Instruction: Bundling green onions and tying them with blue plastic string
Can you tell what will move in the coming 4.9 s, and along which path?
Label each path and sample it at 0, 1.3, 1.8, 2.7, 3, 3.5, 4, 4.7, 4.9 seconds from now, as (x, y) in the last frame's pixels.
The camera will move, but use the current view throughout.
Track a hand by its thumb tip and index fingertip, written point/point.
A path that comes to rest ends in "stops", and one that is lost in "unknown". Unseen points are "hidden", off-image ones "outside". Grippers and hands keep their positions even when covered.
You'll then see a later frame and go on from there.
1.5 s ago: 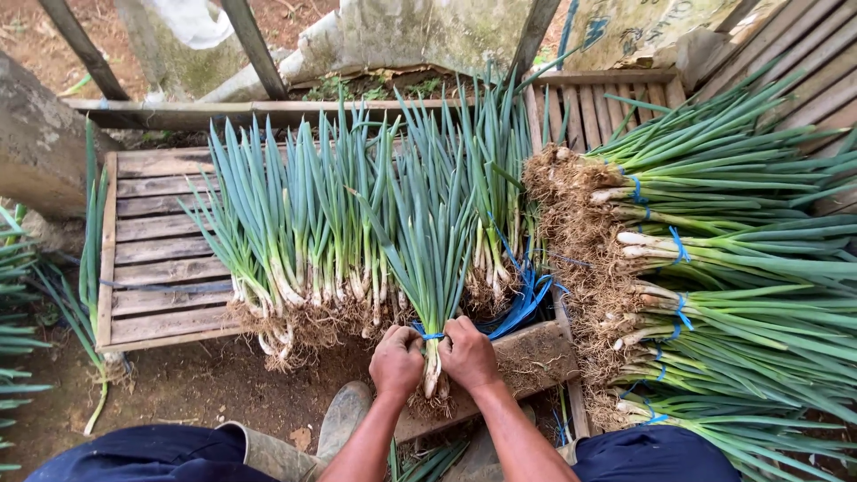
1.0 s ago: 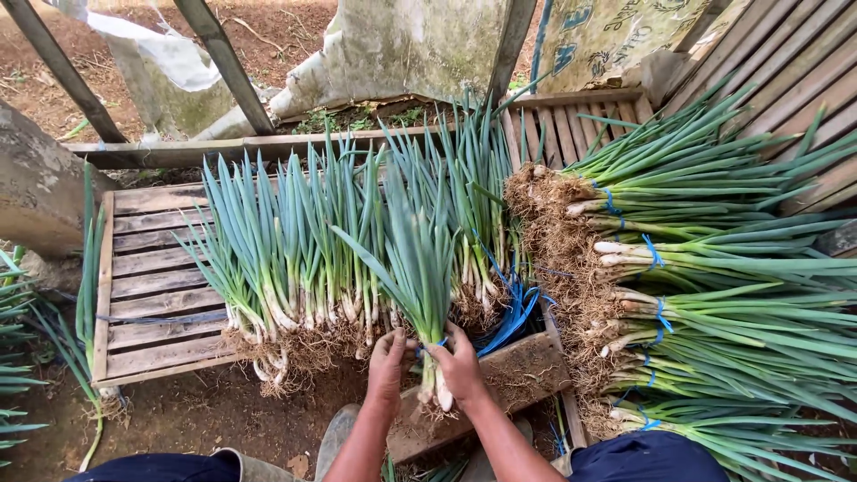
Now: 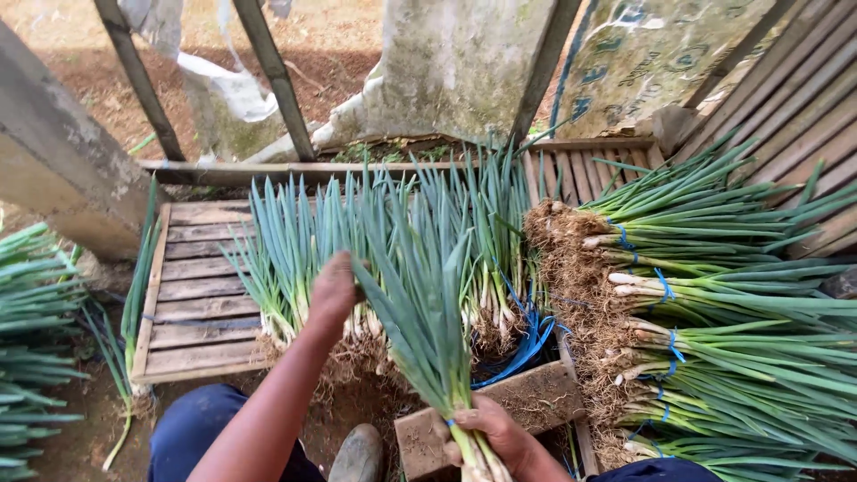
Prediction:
green onion bundle tied with blue string: (435, 355) (445, 316) (423, 322) (438, 317) (437, 324) (445, 340) (446, 340) (425, 340) (424, 338)
left hand: (344, 252)/(367, 269) (447, 369)/(443, 332) (422, 373)/(421, 339) (432, 360)/(436, 325) (423, 369)/(423, 329) (424, 373)/(427, 322) (425, 372)/(430, 320) (375, 347)/(406, 316) (380, 348)/(405, 315)
right hand: (454, 419)/(436, 413) (590, 259)/(601, 247) (505, 275)/(501, 260) (520, 261)/(523, 260) (579, 249)/(571, 238) (510, 307)/(509, 295) (515, 293)/(525, 299) (525, 290)/(514, 292) (519, 305)/(514, 306)

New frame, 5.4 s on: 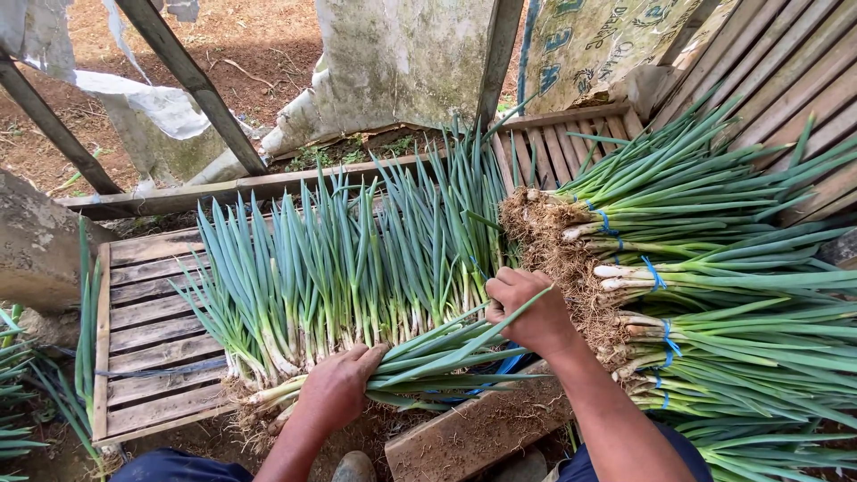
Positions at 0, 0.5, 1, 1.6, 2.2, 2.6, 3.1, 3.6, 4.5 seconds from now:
green onion bundle tied with blue string: (402, 368) (386, 360) (360, 321) (422, 304) (414, 302) (540, 214) (694, 237) (694, 230) (694, 230)
left hand: (356, 377)/(385, 340) (344, 368)/(365, 349) (381, 345)/(382, 338) (411, 318)/(452, 320) (396, 299)/(430, 295) (355, 255)/(395, 228) (498, 383)/(498, 376) (487, 372)/(482, 359) (322, 371)/(309, 338)
right hand: (501, 300)/(500, 303) (565, 247)/(560, 257) (468, 342)/(473, 306) (410, 367)/(444, 283) (424, 354)/(436, 275) (531, 235)/(567, 175) (644, 224)/(705, 248) (611, 221)/(630, 210) (463, 304)/(461, 294)

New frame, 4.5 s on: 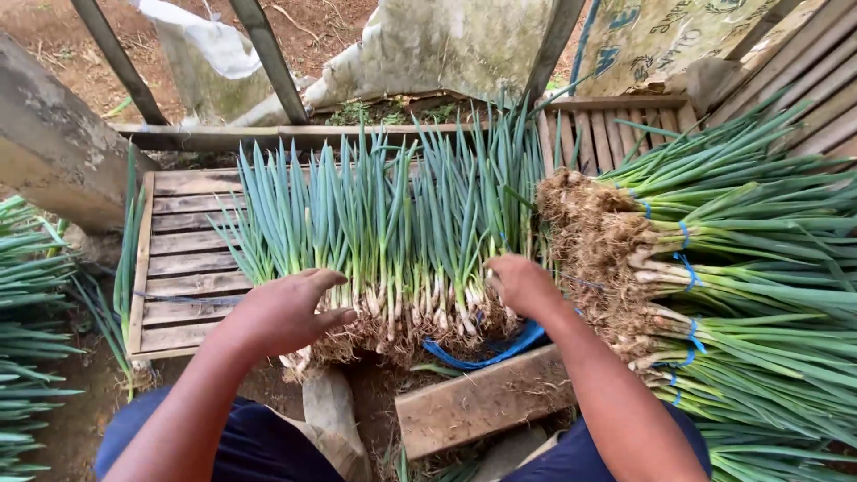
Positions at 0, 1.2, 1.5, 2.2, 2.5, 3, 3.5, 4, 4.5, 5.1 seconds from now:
untied bunch of green onions: (284, 241) (309, 234) (366, 225) (384, 211) (383, 187) (439, 193) (431, 199) (409, 194) (342, 186) (385, 186)
left hand: (354, 318)/(342, 287) (284, 279)/(280, 260) (303, 279)/(295, 260) (430, 258)/(436, 265) (441, 237)/(423, 242) (457, 268)/(445, 259) (453, 281)/(438, 262) (441, 264)/(432, 249) (400, 224)/(388, 220) (430, 255)/(414, 249)
right hand: (488, 278)/(486, 268) (335, 304)/(331, 303) (387, 299)/(379, 280) (430, 319)/(435, 275) (486, 277)/(471, 264) (450, 287)/(459, 286) (452, 293)/(463, 296) (480, 276)/(481, 274) (519, 272)/(522, 268) (468, 294)/(467, 273)

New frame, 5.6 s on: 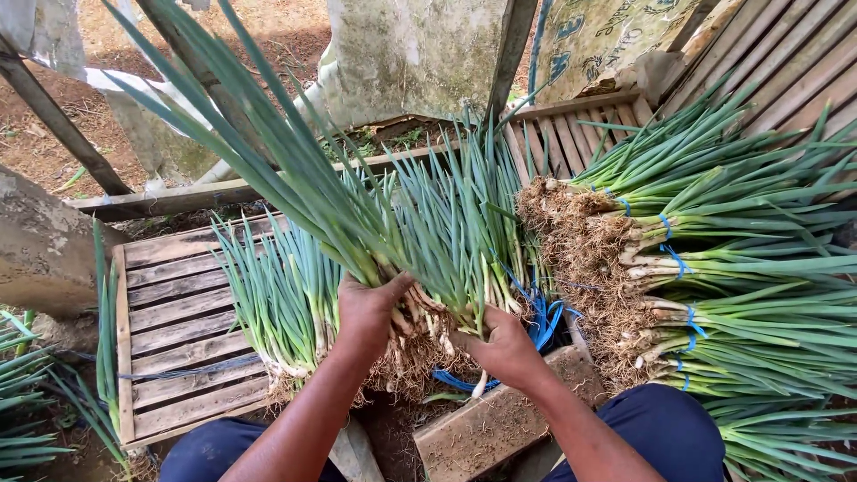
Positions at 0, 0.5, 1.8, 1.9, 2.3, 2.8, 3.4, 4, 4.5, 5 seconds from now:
untied bunch of green onions: (368, 234) (374, 231) (426, 232) (427, 232) (441, 237) (431, 235) (406, 235) (413, 237) stops
left hand: (409, 267)/(384, 265) (419, 279)/(394, 267) (462, 315)/(444, 298) (458, 313)/(441, 296) (473, 328)/(458, 305) (465, 320)/(451, 299) (457, 311)/(454, 302) (457, 305)/(434, 296) (462, 304)/(442, 288) (467, 305)/(445, 293)
right hand: (452, 338)/(453, 322) (454, 332)/(450, 327) (467, 312)/(460, 313) (482, 298)/(463, 299) (474, 294)/(463, 280) (510, 287)/(473, 259) (476, 304)/(442, 308) (450, 312)/(434, 299) (464, 295)/(449, 285) (468, 303)/(467, 302)

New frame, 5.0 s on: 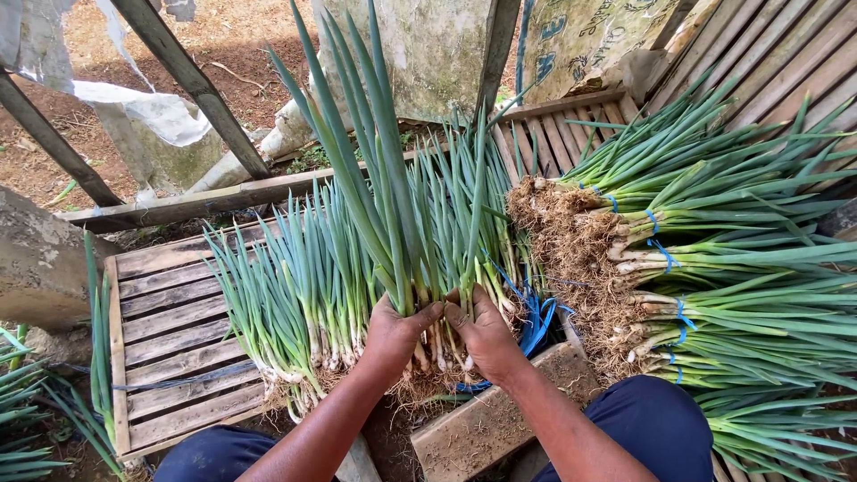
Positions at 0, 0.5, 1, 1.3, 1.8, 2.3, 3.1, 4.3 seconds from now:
untied bunch of green onions: (406, 241) (412, 242) (410, 242) (405, 236) (403, 240) (320, 246) (443, 233) (376, 253)
left hand: (457, 305)/(435, 294) (457, 306)/(435, 294) (445, 300)/(430, 304) (431, 290)/(427, 286) (410, 283)/(414, 291) (339, 250)/(361, 265) (432, 291)/(445, 281) (422, 285)/(413, 265)
right hand: (458, 303)/(458, 303) (459, 294)/(454, 287) (427, 323)/(428, 306) (455, 304)/(454, 299) (424, 327)/(426, 318) (458, 298)/(460, 299) (428, 319)/(430, 299) (491, 283)/(505, 280)

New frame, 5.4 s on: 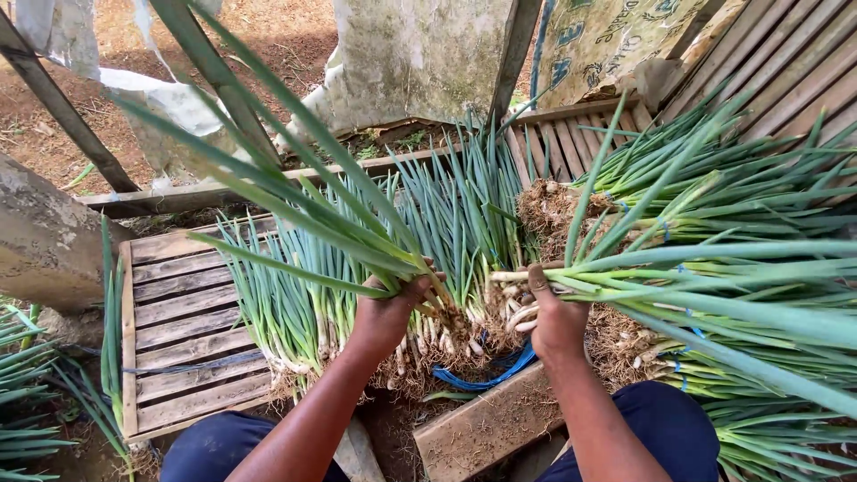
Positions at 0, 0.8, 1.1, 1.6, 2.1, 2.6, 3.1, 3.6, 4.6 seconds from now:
untied bunch of green onions: (388, 254) (461, 250) (456, 251) (443, 256) (413, 255) (392, 257) (371, 250) (380, 249) (387, 246)
left hand: (430, 278)/(429, 263) (443, 290)/(455, 300) (443, 296)/(459, 307) (450, 296)/(448, 290) (426, 275)/(419, 290) (402, 268)/(388, 264) (389, 257)/(385, 259) (400, 261)/(391, 253) (415, 270)/(409, 263)
right hand: (536, 271)/(553, 263) (454, 325)/(460, 309) (441, 325)/(457, 302) (447, 323)/(447, 311) (446, 317)/(457, 308) (411, 362)/(420, 327) (432, 348)/(433, 330) (438, 338)/(444, 308) (451, 327)/(449, 305)

